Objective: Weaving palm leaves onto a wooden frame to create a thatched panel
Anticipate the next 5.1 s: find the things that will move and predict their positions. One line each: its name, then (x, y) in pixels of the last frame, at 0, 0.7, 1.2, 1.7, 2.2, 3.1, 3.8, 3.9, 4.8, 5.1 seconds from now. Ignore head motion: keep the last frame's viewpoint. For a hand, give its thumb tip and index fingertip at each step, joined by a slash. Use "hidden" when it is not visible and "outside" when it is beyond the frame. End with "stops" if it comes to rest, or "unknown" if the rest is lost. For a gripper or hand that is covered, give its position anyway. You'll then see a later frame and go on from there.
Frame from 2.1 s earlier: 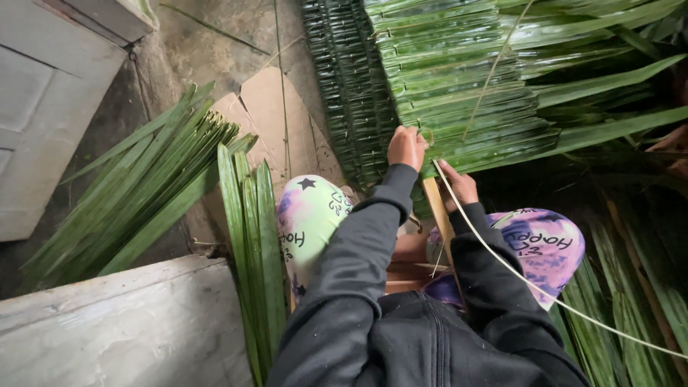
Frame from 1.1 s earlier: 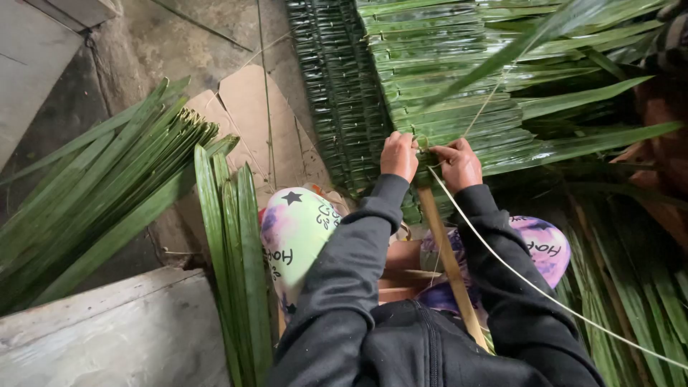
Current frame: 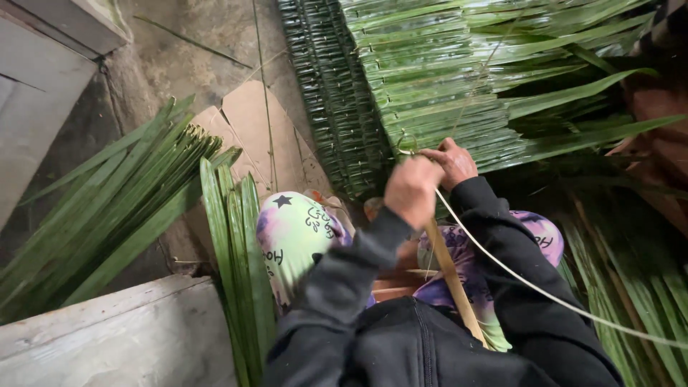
thin pale stitching strip: (516, 276) (518, 271) (498, 269) (478, 275) (472, 285) (471, 290) (476, 279) (469, 266) (426, 151) (426, 151)
thatched palm panel on wooden slat: (435, 91) (432, 90) (432, 86) (430, 83) (430, 83) (428, 80) (439, 77) (438, 77) (288, 136) (288, 136)
left hand: (432, 175)/(438, 172) (450, 220)/(448, 225) (452, 226)/(449, 230) (462, 251)/(458, 258) (483, 290)/(474, 295) (488, 299)/(480, 304) (476, 281)/(469, 286) (478, 272)/(471, 275) (260, 252)/(258, 254) (275, 262)/(260, 253)
right hand: (436, 162)/(427, 156) (440, 168)/(428, 180) (414, 146)/(412, 159) (415, 143)/(415, 153) (423, 147)/(417, 153) (426, 146)/(422, 148) (428, 134)/(417, 139) (433, 137)/(417, 144) (425, 199)/(420, 190) (420, 194)/(416, 188)

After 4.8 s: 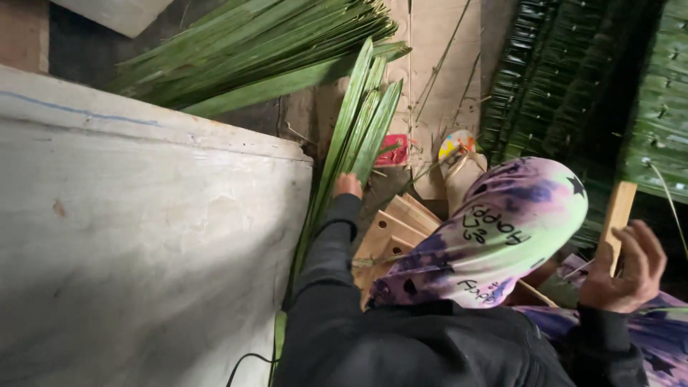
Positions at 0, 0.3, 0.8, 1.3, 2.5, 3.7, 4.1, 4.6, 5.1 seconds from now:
broad dark green palm leaf: (357, 172) (357, 178) (383, 165) (482, 187) (454, 202) (458, 182) (454, 180) (458, 173) (451, 192)
long bright green palm leaf: (331, 161) (331, 161) (331, 161) (331, 161) (329, 162) (330, 183) (328, 181) (331, 171) (325, 146)
left hand: (357, 180)/(354, 179) (362, 195)/(353, 179) (368, 188)/(367, 172) (361, 183)/(355, 176) (344, 176)/(341, 171) (369, 182)/(360, 175) (345, 167)/(343, 161) (344, 158)/(344, 157) (320, 148)/(319, 141)
right hand: (609, 245)/(617, 233) (608, 236)/(613, 229) (585, 199)/(624, 159) (484, 189)/(503, 150) (480, 199)/(478, 180) (484, 184)/(477, 169) (484, 184)/(475, 167) (484, 181)/(477, 164) (487, 177)/(484, 160)

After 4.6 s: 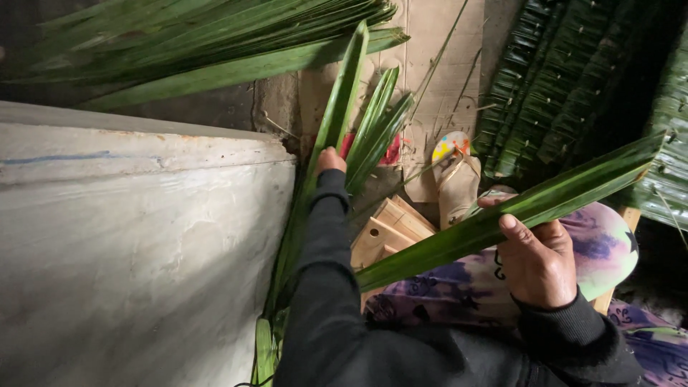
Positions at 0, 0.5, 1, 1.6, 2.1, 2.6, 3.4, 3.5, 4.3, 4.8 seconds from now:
broad dark green palm leaf: (495, 224) (475, 232) (479, 248) (462, 242) (458, 239) (456, 232) (447, 125) (449, 140) (528, 230) (509, 226)
long bright green palm leaf: (320, 167) (320, 146) (421, 216) (447, 227) (444, 224) (444, 217) (481, 106) (486, 126) (548, 218) (536, 216)
left hand: (335, 153)/(335, 152) (314, 147)/(314, 140) (391, 242)/(391, 238) (402, 243)/(401, 239) (401, 239)/(400, 237) (401, 245)/(396, 219) (479, 133)/(498, 114) (491, 152)/(511, 136) (538, 223)/(551, 209) (548, 225)/(560, 212)
right hand: (511, 223)/(503, 203) (512, 217)/(508, 196) (585, 174)/(548, 179) (529, 187)/(529, 181) (519, 184)/(523, 182) (530, 178)/(531, 178) (582, 228)/(548, 219) (596, 239)/(560, 231) (619, 285)/(600, 284) (616, 250)/(607, 250)

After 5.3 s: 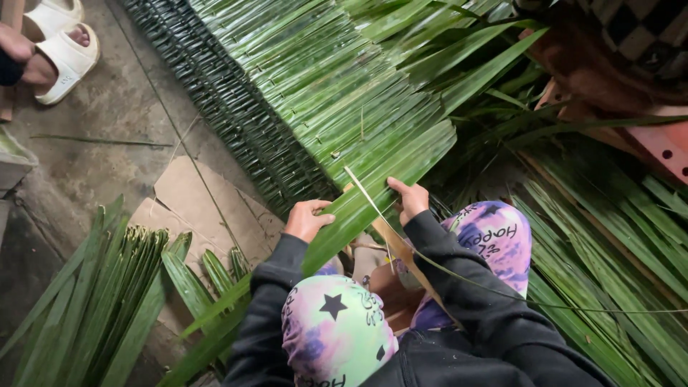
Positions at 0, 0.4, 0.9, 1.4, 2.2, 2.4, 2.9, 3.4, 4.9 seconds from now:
thatched palm panel on wooden slat: (344, 86) (344, 86) (344, 86) (344, 86) (344, 86) (344, 86) (344, 86) (345, 100) (347, 100)
left hand: (335, 220)/(333, 204) (334, 218)/(338, 196) (339, 205)/(336, 196) (338, 208)/(337, 197) (337, 206)/(338, 193) (337, 206)/(338, 192) (334, 206)/(337, 192) (330, 206)/(330, 192) (337, 204)/(338, 191)
right hand: (386, 179)/(397, 180) (386, 176)/(398, 178) (394, 172)/(406, 173) (396, 170)/(406, 171) (384, 217)/(386, 213) (388, 211)/(390, 208) (473, 147)/(505, 132) (377, 221)/(371, 214) (369, 179)/(379, 181)

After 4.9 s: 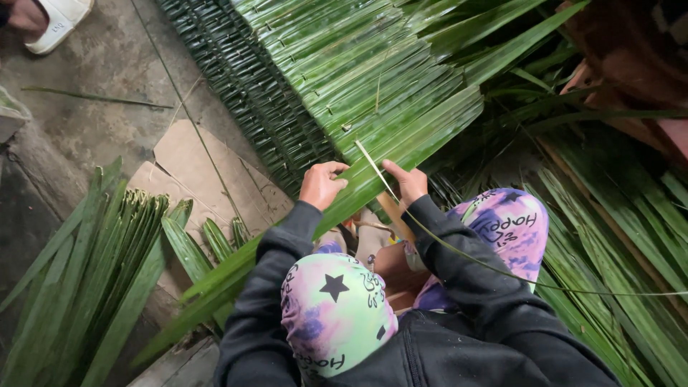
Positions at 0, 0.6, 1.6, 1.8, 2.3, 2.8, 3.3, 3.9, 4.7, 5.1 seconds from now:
thatched palm panel on wooden slat: (363, 73) (361, 72) (368, 78) (368, 77) (368, 76) (361, 76) (354, 62) (358, 67) (368, 69) (370, 69)
broad dark green palm leaf: (339, 212) (338, 212) (435, 143) (432, 145) (428, 145) (443, 135) (471, 119) (471, 122) (467, 119) (466, 100)
long bright green palm leaf: (342, 191) (341, 191) (427, 130) (424, 131) (421, 134) (435, 123) (460, 107) (459, 111) (455, 109) (454, 90)
left hand: (347, 184)/(349, 170) (348, 186)/(349, 171) (364, 179)/(356, 189) (365, 173)/(356, 181) (371, 164)/(367, 166) (372, 165)/(363, 162) (366, 162)/(358, 161) (370, 162)/(366, 168) (352, 153)/(356, 157) (353, 151)/(357, 157)
right hand: (382, 160)/(393, 163) (379, 164)/(390, 168) (388, 165)/(398, 166) (389, 166)/(398, 167) (387, 160)/(398, 166) (410, 138)/(415, 145) (432, 118)/(437, 126) (438, 122)/(451, 131) (434, 115)/(446, 123) (426, 102)/(439, 109)

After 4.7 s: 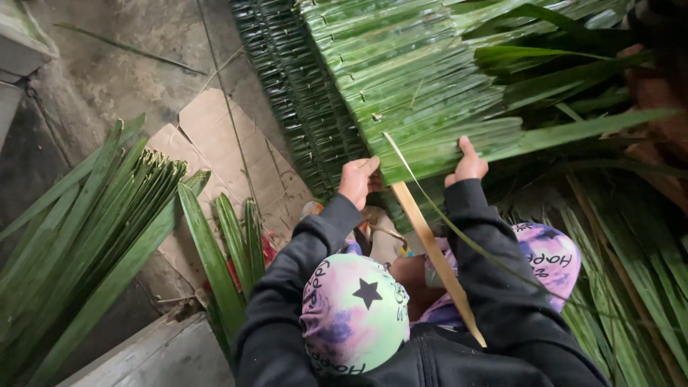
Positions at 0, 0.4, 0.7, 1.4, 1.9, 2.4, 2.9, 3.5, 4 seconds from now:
thin pale stitching strip: (505, 269) (505, 269) (505, 269) (505, 269) (505, 269) (505, 269) (488, 280) (267, 102) (241, 103)
broad dark green palm leaf: (500, 145) (503, 126) (507, 126) (501, 126) (504, 124) (506, 121) (506, 119) (499, 129) (505, 126)
long bright green palm leaf: (489, 132) (493, 114) (496, 114) (491, 113) (494, 112) (496, 109) (496, 107) (488, 118) (494, 115)
left hand: (378, 158)/(381, 163) (381, 157)/(383, 162) (381, 148)/(379, 151) (386, 150)/(379, 147) (386, 147)/(380, 145) (385, 109)/(386, 105) (409, 103)/(404, 102) (339, 139)/(340, 147) (349, 149)/(345, 147)
right hand: (466, 134)/(475, 144) (461, 121)/(471, 130) (458, 120)/(467, 131) (455, 123)/(463, 135) (400, 142)/(408, 151) (401, 142)/(412, 151) (398, 142)/(407, 154) (401, 145)/(414, 153) (403, 143)/(416, 151)

